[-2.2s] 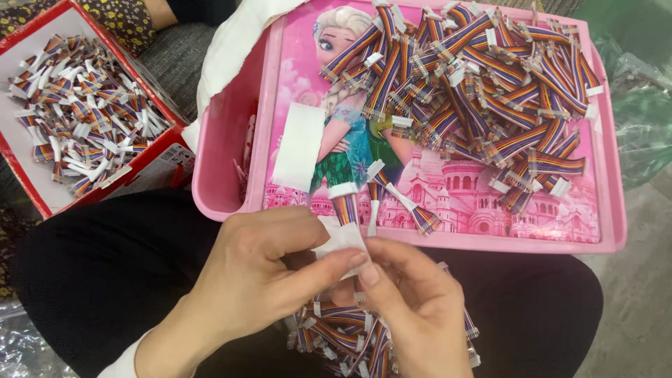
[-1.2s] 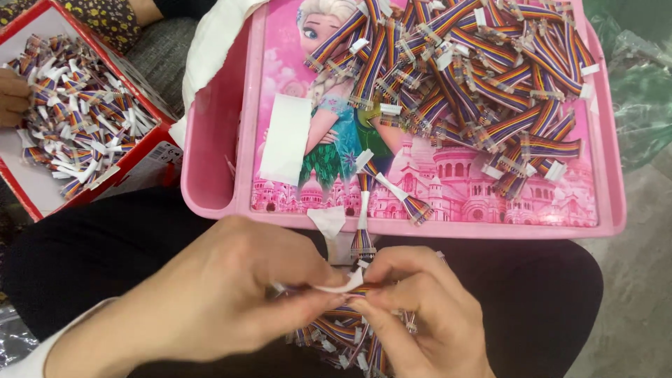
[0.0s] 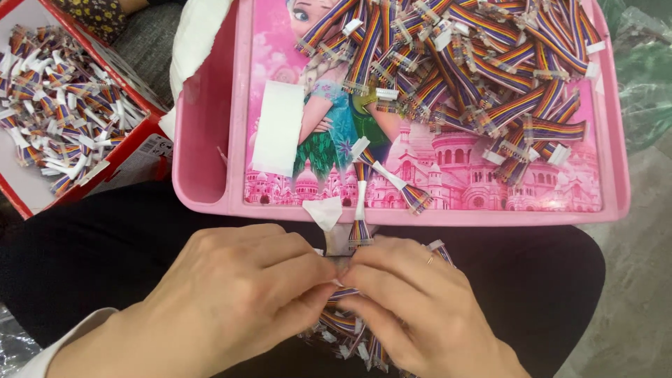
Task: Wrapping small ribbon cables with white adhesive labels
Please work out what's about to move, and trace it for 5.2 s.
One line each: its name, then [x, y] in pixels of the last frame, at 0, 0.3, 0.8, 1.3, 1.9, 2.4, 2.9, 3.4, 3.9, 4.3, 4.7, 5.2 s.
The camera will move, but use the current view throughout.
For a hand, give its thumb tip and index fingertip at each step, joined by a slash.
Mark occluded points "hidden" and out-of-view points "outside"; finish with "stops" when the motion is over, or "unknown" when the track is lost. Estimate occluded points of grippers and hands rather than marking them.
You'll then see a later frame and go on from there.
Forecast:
rainbow ribbon cable: [341, 293] [340, 294] [394, 178] [387, 166] stops
rainbow ribbon cable: [363, 57] [363, 57] [358, 38] [344, 212] [418, 208] [452, 169] [449, 172] [446, 171] [445, 173] [450, 167] [343, 246] [321, 239]
white adhesive label: [338, 283] [340, 293] [394, 178] [387, 166] stops
white adhesive label: hidden hidden hidden hidden hidden hidden hidden hidden [272, 138] [289, 276] [298, 265] [313, 260]
left hand: [320, 289]/[324, 280] [323, 298]/[322, 283] [350, 93]/[344, 43] [336, 237]/[336, 189] [238, 176]/[246, 162] [254, 129]/[248, 122] [252, 135]/[247, 125] [258, 127]/[250, 122] [262, 139]/[253, 134] [255, 268]/[248, 259] [301, 275]/[296, 165] [323, 264]/[314, 272]
right hand: [341, 304]/[344, 279] [346, 310]/[347, 291] [398, 200]/[408, 171] [358, 228]/[342, 232] [414, 236]/[408, 217] [447, 190]/[452, 171] [444, 190]/[448, 169] [444, 190]/[449, 169] [438, 186]/[446, 168] [446, 182]/[451, 167] [356, 263]/[333, 259] [336, 270]/[331, 241]

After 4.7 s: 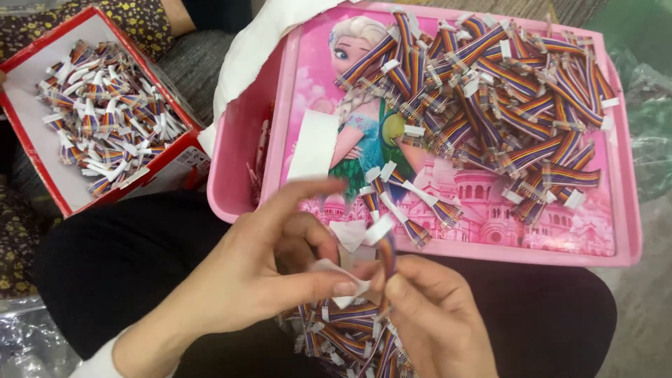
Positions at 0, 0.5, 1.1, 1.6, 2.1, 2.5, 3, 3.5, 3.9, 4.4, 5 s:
rainbow ribbon cable: [388, 268] [366, 259] [353, 254] [339, 294] [346, 295] [364, 304] [381, 310] [377, 307] [373, 310] [385, 320] [377, 296]
white adhesive label: [342, 281] [355, 279] [350, 261] [355, 272] [362, 275] [367, 291] [379, 311] [376, 303] [367, 311] [381, 320] [374, 289]
left hand: [345, 292]/[345, 187] [367, 283]/[356, 290] [368, 256]/[342, 277] [327, 338]/[376, 293] [344, 328]/[375, 284] [353, 316]/[343, 315] [377, 342]/[352, 329] [367, 315]/[382, 283] [364, 311]/[360, 301] [365, 322]/[380, 303] [381, 305]/[377, 304]
right hand: [395, 285]/[372, 279] [371, 290]/[367, 261] [369, 295]/[371, 279] [369, 321]/[372, 314] [376, 324]/[376, 316] [377, 322]/[381, 313] [392, 319]/[384, 301] [391, 314]/[388, 306] [392, 328]/[385, 311] [397, 336]/[400, 325] [395, 310]/[371, 314]

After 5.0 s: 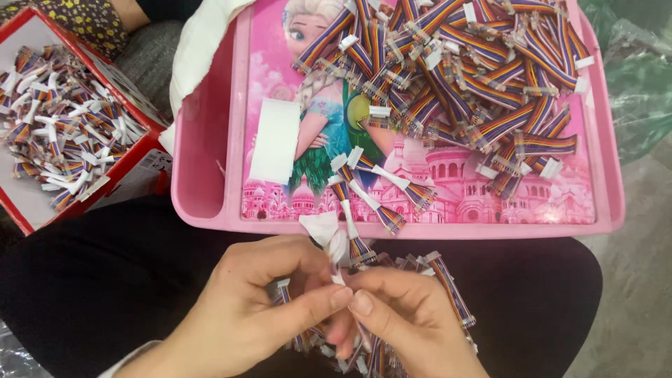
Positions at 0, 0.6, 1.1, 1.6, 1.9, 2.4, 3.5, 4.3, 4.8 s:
rainbow ribbon cable: [342, 289] [361, 215] [341, 189] stops
rainbow ribbon cable: [324, 40] [324, 40] [295, 50] [362, 264] [319, 308] [312, 313] [447, 175] [440, 179] [436, 177]
white adhesive label: [339, 281] [358, 212] [341, 189] stops
left hand: [339, 299]/[336, 299] [343, 189]/[321, 223] [281, 78]/[278, 85] [332, 314]/[315, 292] [296, 278]/[315, 240] [304, 324]/[317, 308] [265, 149]/[259, 143] [264, 141]/[257, 129] [253, 139]/[244, 127]
right hand: [358, 302]/[336, 307] [396, 241]/[400, 222] [441, 230]/[430, 212] [376, 269]/[353, 252] [350, 292]/[307, 282] [326, 329]/[303, 345] [447, 190]/[448, 173] [439, 190]/[443, 173] [437, 189]/[441, 171]

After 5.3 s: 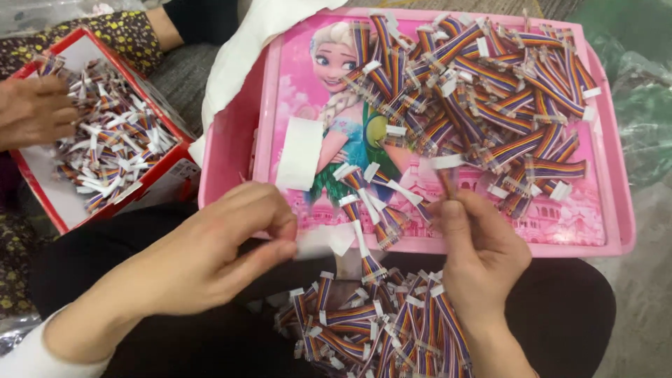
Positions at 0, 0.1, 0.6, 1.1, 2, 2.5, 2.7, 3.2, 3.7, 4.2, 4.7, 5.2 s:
rainbow ribbon cable: [452, 197] [472, 194] [390, 259] [359, 256] [338, 289] [364, 312] [366, 313] [372, 309] [376, 313] [369, 323] [378, 321] [374, 243]
white adhesive label: [318, 242] [304, 274] [340, 265] [349, 272] [350, 271] [357, 315] [359, 315] [372, 306] [376, 311] [362, 320] [379, 320] [376, 243]
left hand: [286, 250]/[280, 248] [287, 280]/[270, 258] [321, 283]/[336, 273] [355, 277]/[342, 284] [340, 314]/[360, 300] [347, 336]/[345, 325] [339, 321]/[338, 315] [345, 307]/[349, 294] [349, 326]/[358, 308] [344, 314]/[351, 304] [370, 326]/[377, 287] [363, 231]/[372, 203]
right hand: [450, 211]/[453, 192] [463, 208]/[469, 193] [391, 273]/[376, 250] [370, 298]/[359, 262] [364, 317]/[366, 310] [376, 322]/[361, 304] [377, 320]/[368, 304] [379, 323]/[369, 299] [389, 322]/[374, 299] [369, 334]/[370, 315] [408, 324]/[391, 312] [572, 206]/[549, 180]

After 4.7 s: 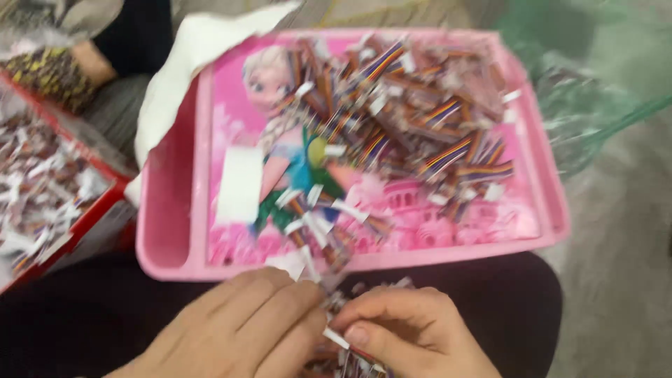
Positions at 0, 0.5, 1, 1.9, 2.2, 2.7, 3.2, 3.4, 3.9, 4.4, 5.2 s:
rainbow ribbon cable: [337, 338] [326, 261] [322, 257] stops
rainbow ribbon cable: hidden [479, 194] [479, 243] [348, 241] [352, 270] [307, 349] [388, 205] [383, 198] [378, 199] [377, 197] [386, 193]
white adhesive label: [337, 338] [327, 261] [324, 259] [319, 257] stops
left hand: [317, 350]/[319, 310] [302, 255]/[307, 226] [354, 308]/[351, 231] [315, 242]/[338, 239] [312, 257]/[335, 209] [290, 368]/[299, 353] [214, 195]/[215, 186] [213, 189]/[211, 181] [219, 186]/[216, 176] [228, 186]/[222, 187] [232, 329]/[217, 312]
right hand: [358, 340]/[341, 330] [500, 202]/[478, 181] [473, 253]/[506, 247] [440, 208]/[449, 155] [354, 280]/[342, 289] [322, 368]/outside [393, 219]/[383, 205] [386, 213]/[377, 201] [382, 213]/[373, 202] [378, 211]/[372, 199] [388, 208]/[382, 194]

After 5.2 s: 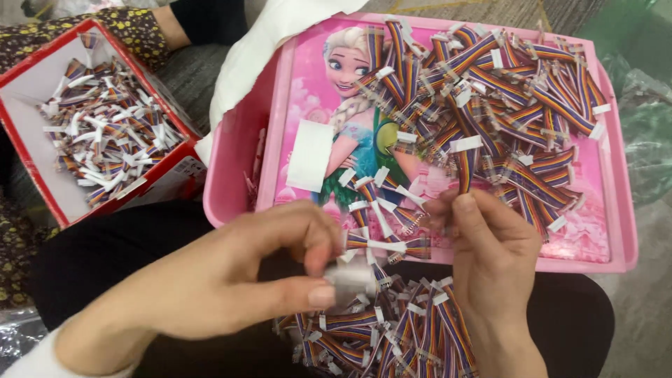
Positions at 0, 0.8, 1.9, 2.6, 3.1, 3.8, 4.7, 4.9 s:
rainbow ribbon cable: [465, 189] [389, 241] [364, 270] [364, 298] [371, 295] [423, 207] [432, 210] [432, 210]
rainbow ribbon cable: hidden hidden hidden hidden hidden hidden [466, 229] [417, 283]
white adhesive label: [350, 281] [377, 265] [375, 262] [363, 296] [370, 294] [426, 207] [432, 210] [432, 210]
left hand: [324, 299]/[308, 279] [393, 273]/[385, 282] [360, 291]/[366, 287] [353, 309]/[342, 304] [353, 315]/[352, 290] [380, 218]/[402, 195] [443, 286]/[434, 242] [412, 271]/[435, 233]
right hand: [465, 204]/[460, 190] [400, 275]/[394, 237] [384, 305]/[385, 292] [389, 316]/[378, 296] [388, 298]/[381, 284] [429, 246]/[427, 223] [470, 247]/[447, 236] [432, 281]/[394, 299]

